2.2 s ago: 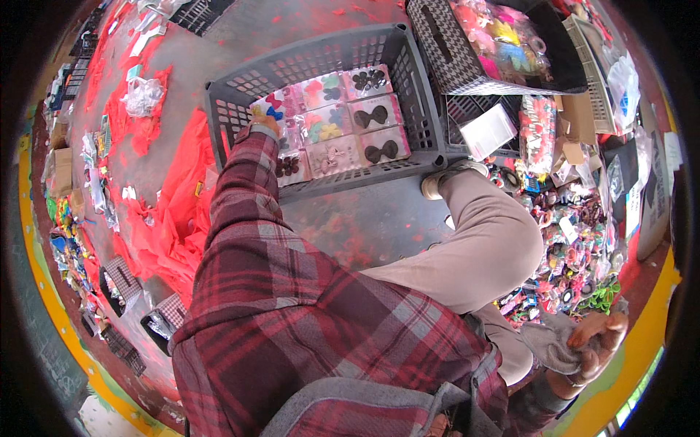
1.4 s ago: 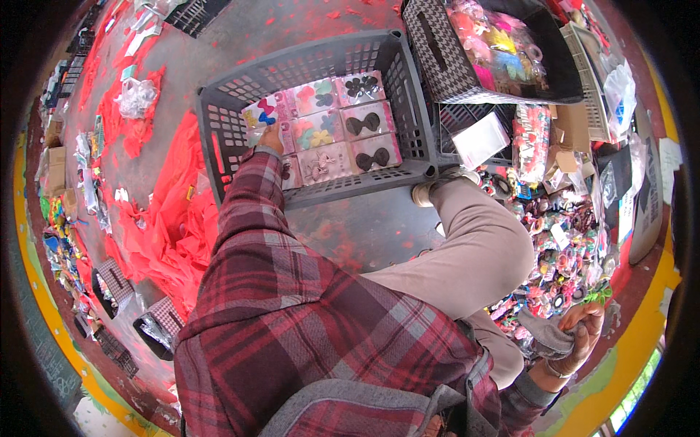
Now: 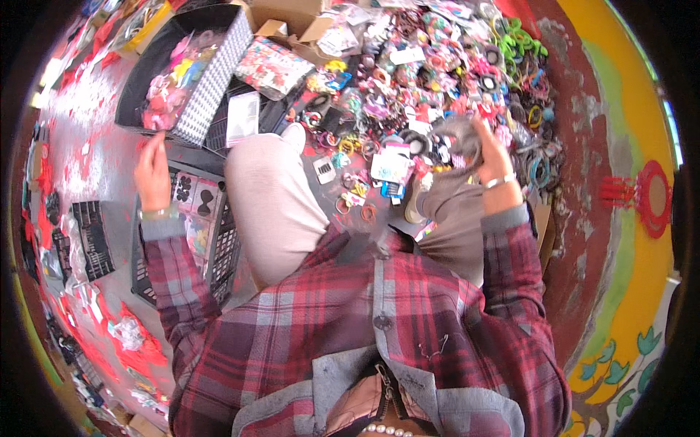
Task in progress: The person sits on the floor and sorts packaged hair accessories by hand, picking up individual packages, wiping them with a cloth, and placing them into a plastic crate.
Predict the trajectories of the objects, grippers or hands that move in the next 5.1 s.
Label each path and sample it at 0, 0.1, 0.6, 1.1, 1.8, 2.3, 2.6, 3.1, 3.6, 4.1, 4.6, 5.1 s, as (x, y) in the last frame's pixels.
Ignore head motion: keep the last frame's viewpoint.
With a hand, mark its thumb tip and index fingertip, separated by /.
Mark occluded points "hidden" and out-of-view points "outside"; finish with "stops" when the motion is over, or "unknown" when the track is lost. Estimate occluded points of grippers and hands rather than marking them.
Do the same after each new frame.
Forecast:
gray wiping cloth: (457, 142) (477, 137) (419, 142) (416, 149) hidden hidden hidden (450, 109) (434, 103) (448, 113) stops
white package with blue flower hair accessory: (390, 165) (390, 165) (390, 165) (388, 167) (383, 159) (400, 127) (416, 128) (433, 64) (418, 40) (441, 72) (433, 65) (430, 67)
left hand: (161, 147)/(162, 137) (199, 85)/(205, 70) (390, 48)/(395, 50) (388, 58)/(392, 63) (392, 65)/(399, 67) (393, 62)/(401, 65) (394, 60)/(401, 64) (390, 55)/(395, 58) (388, 49)/(397, 49) (416, 80)/(417, 80) (408, 73)/(411, 76) (408, 74)/(407, 80)
right hand: (477, 120)/(469, 121) (492, 108)/(485, 109) (413, 155)/(417, 153) (399, 165)/(411, 155) (392, 162)/(403, 145) (423, 140)/(424, 143) (424, 134)/(432, 136) (451, 82)/(450, 73) (436, 75)/(435, 62) (446, 77)/(438, 67) (451, 69)/(439, 68) (456, 69)/(445, 73)

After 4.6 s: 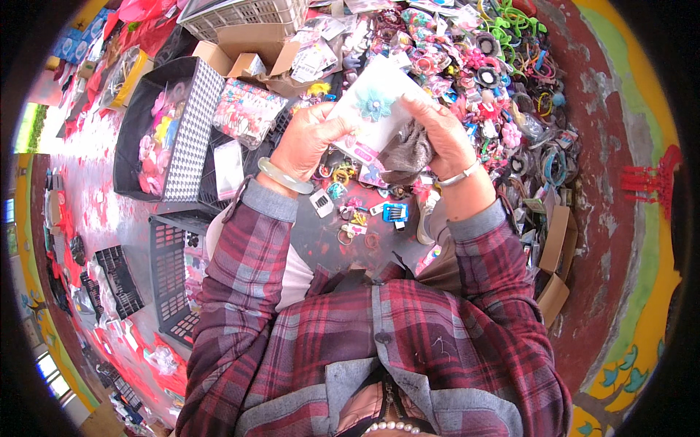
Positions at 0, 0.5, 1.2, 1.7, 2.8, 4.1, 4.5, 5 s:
gray wiping cloth: (406, 152) (412, 150) (457, 87) (332, 81) (345, 59) (316, 117) (362, 150) (390, 125)
white package with blue flower hair accessory: (374, 108) (370, 113) (355, 118) (345, 88) (341, 97) (310, 84) (294, 70) (324, 88)
left hand: (353, 120)/(361, 118) (352, 122)/(357, 125) (343, 101)/(365, 96) (310, 82)/(355, 74) (329, 84)/(370, 82) (270, 72)/(307, 56) (255, 66)/(288, 48) (298, 69)/(324, 59)
right hand: (408, 98)/(396, 96) (416, 95)/(404, 102) (509, 64)/(482, 47) (340, 122)/(338, 89) (348, 98)/(351, 70) (325, 147)/(310, 123) (367, 107)/(357, 107) (352, 134)/(343, 111)

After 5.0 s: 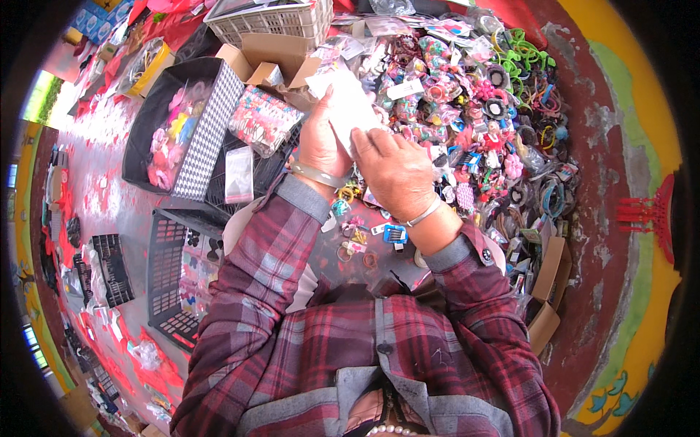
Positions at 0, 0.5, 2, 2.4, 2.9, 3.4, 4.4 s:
gray wiping cloth: (404, 148) (439, 123) (434, 103) (393, 114) (380, 106) (408, 118) (346, 123)
white package with blue flower hair accessory: (348, 107) (362, 124) (378, 139) (389, 152) (375, 137) (374, 128) (335, 101)
left hand: (325, 87)/(349, 79) (347, 109)/(372, 99) (383, 136)/(395, 112) (397, 159)/(416, 136) (354, 101)/(381, 96) (343, 98)/(376, 96) (305, 83)/(333, 71)
right hand: (368, 153)/(363, 131) (497, 84)/(474, 66) (437, 94)/(441, 79) (401, 102)/(402, 87) (388, 111)/(394, 84) (407, 99)/(411, 84) (354, 153)/(337, 132)

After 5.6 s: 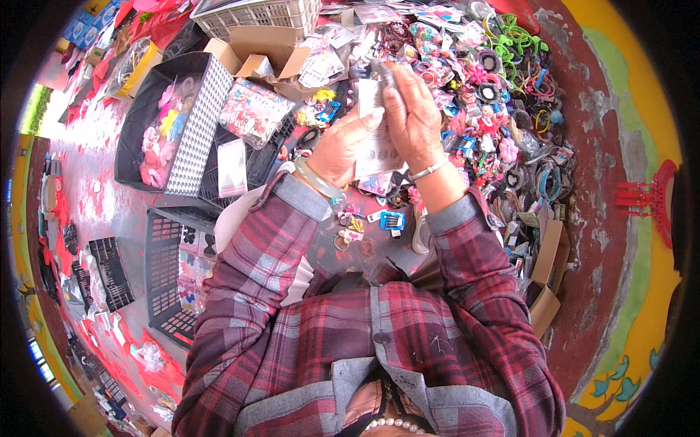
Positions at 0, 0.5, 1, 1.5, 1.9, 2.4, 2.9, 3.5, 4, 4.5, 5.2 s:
gray wiping cloth: (384, 79) (364, 91) (409, 70) (409, 67) (326, 120) (406, 121) hidden hidden hidden hidden hidden
white package with blue flower hair accessory: (375, 131) (372, 140) (379, 122) (368, 114) (329, 87) (329, 84) (358, 68) (175, 223) (172, 316) (215, 257) (225, 249)
left hand: (372, 107)/(391, 97) (384, 126)/(396, 105) (378, 122)/(389, 98) (351, 92)/(379, 87) (304, 71)/(334, 64) (287, 68)/(323, 56) (261, 70)/(310, 56) (180, 233)/(186, 221) (183, 324)/(183, 321) (222, 262)/(223, 258) (241, 264)/(238, 258)
right hand: (389, 90)/(393, 66) (372, 109)/(368, 82) (408, 88)/(413, 62) (413, 78)/(419, 56) (334, 144)/(324, 118) (410, 100)/(400, 95) (397, 117)/(392, 104) (357, 173)/(341, 154) (397, 170)/(393, 154) (387, 187)/(386, 176) (401, 201)/(402, 189)

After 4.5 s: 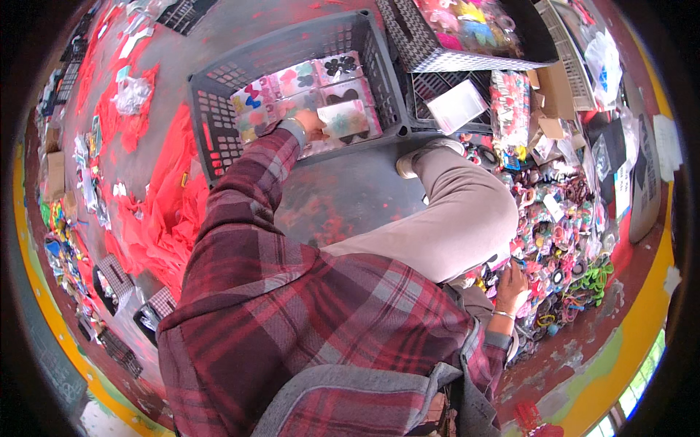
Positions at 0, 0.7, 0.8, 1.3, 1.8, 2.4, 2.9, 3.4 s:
gray wiping cloth: hidden hidden hidden (463, 264) (436, 236) (453, 248) (528, 296) (533, 298)
white package with blue flower hair accessory: (342, 118) (361, 126) (361, 126) hidden hidden hidden hidden hidden
package of pastel flower hair clips: (489, 237) (489, 237) (489, 237) (489, 237) (477, 223) (486, 231) (577, 270) (584, 274)
left hand: (327, 121)/(328, 118) (326, 137)/(329, 130) (316, 131)/(319, 122) (598, 152)/(581, 173) (574, 222)/(567, 232) (569, 226)/(562, 234) (589, 229)/(581, 230) (583, 249)/(581, 253)
right hand: (510, 269)/(514, 262) (497, 278)/(503, 272) (509, 271)/(511, 268) (475, 257)/(473, 255) (451, 229)/(446, 234) (469, 234)/(461, 232) (551, 280)/(551, 274) (552, 281)/(550, 275)

